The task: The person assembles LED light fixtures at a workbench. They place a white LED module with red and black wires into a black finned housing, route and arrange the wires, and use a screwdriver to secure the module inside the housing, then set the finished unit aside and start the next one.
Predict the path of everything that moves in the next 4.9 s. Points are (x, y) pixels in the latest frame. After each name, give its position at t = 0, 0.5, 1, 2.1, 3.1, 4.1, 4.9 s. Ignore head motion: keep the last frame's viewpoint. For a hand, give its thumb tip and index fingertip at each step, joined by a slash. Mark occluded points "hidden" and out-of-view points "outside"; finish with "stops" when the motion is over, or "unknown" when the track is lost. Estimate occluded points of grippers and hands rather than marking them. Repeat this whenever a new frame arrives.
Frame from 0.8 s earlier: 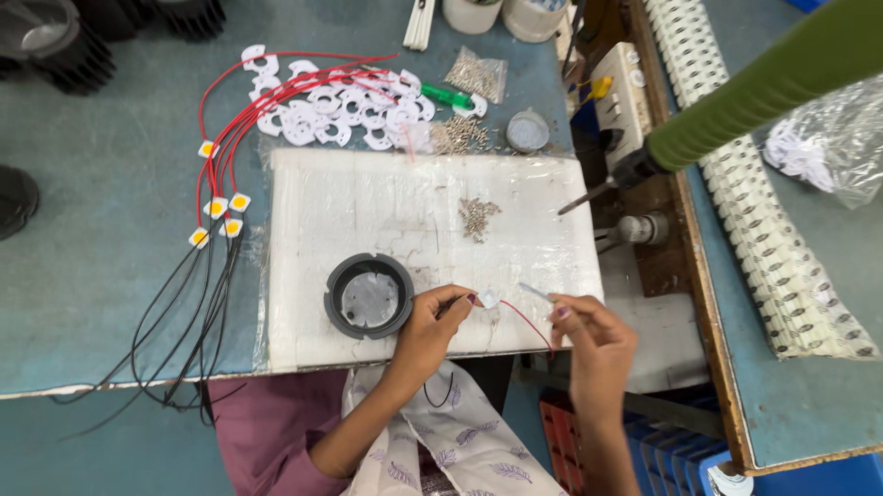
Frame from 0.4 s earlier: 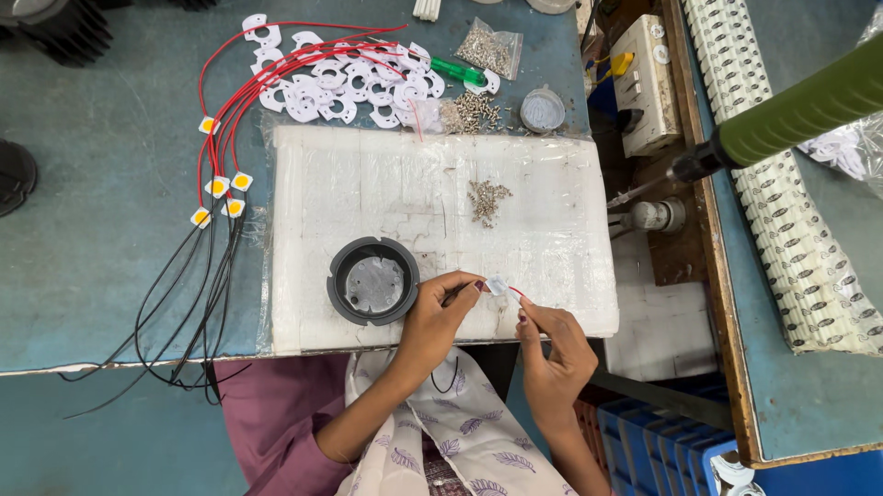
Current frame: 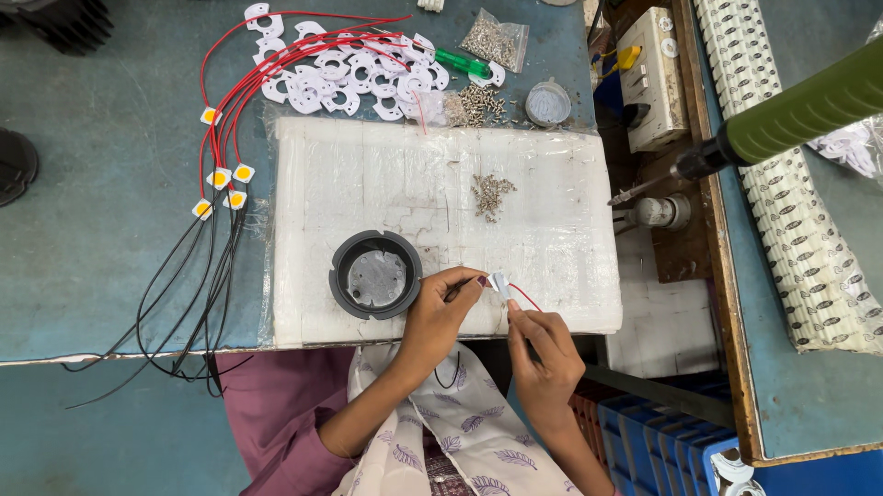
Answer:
white LED module with red and black wires: (498, 284) (495, 286) (496, 283) (503, 285) (389, 269) (375, 271) (375, 271)
thin paste applicator stick: (506, 296) (504, 301) (511, 302) (572, 119) stops
left hand: (480, 285)/(490, 284) (479, 284)/(488, 291) (479, 282)/(490, 290) (488, 284)/(499, 287) (359, 283)/(366, 268) (390, 359)/(396, 341) (371, 333)/(385, 318)
right hand: (511, 318)/(514, 302) (512, 328)/(512, 314) (533, 325)/(527, 309) (630, 118)/(624, 105) (455, 295)/(402, 269) (426, 162)/(419, 149) (391, 89)/(393, 85)

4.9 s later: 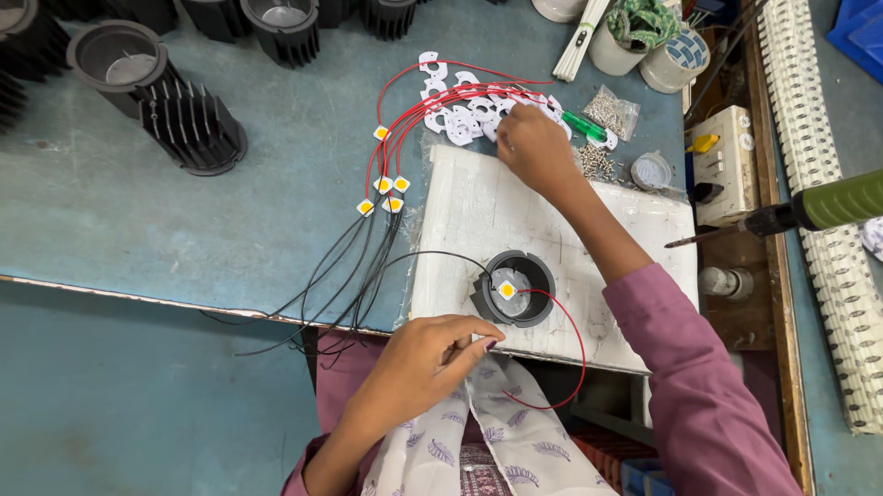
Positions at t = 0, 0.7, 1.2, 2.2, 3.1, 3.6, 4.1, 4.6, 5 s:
white LED module with red and black wires: (506, 289) (506, 289) (506, 305) (497, 305) stops
white plastic LED holder ring: hidden (503, 296) (506, 307) (498, 310) (494, 305) (497, 308) (496, 304) (497, 310) (499, 317)
small metal screw: hidden hidden hidden hidden hidden hidden (571, 237) (517, 310) hidden
left hand: (485, 345)/(495, 334) (495, 285)/(496, 262) (479, 290)/(491, 275) (479, 292)/(492, 284) (476, 313)/(489, 286) (481, 314)/(492, 288) (480, 316)/(489, 287) (481, 312)/(492, 290) (481, 306)/(495, 291)
right hand: (503, 138)/(505, 136) (520, 291)/(517, 284) (584, 268)/(572, 262) (569, 277)/(558, 272) (569, 277)/(558, 274) (597, 264)/(596, 252) (566, 244)/(572, 237) (522, 318)/(525, 309) (516, 313)/(512, 304)

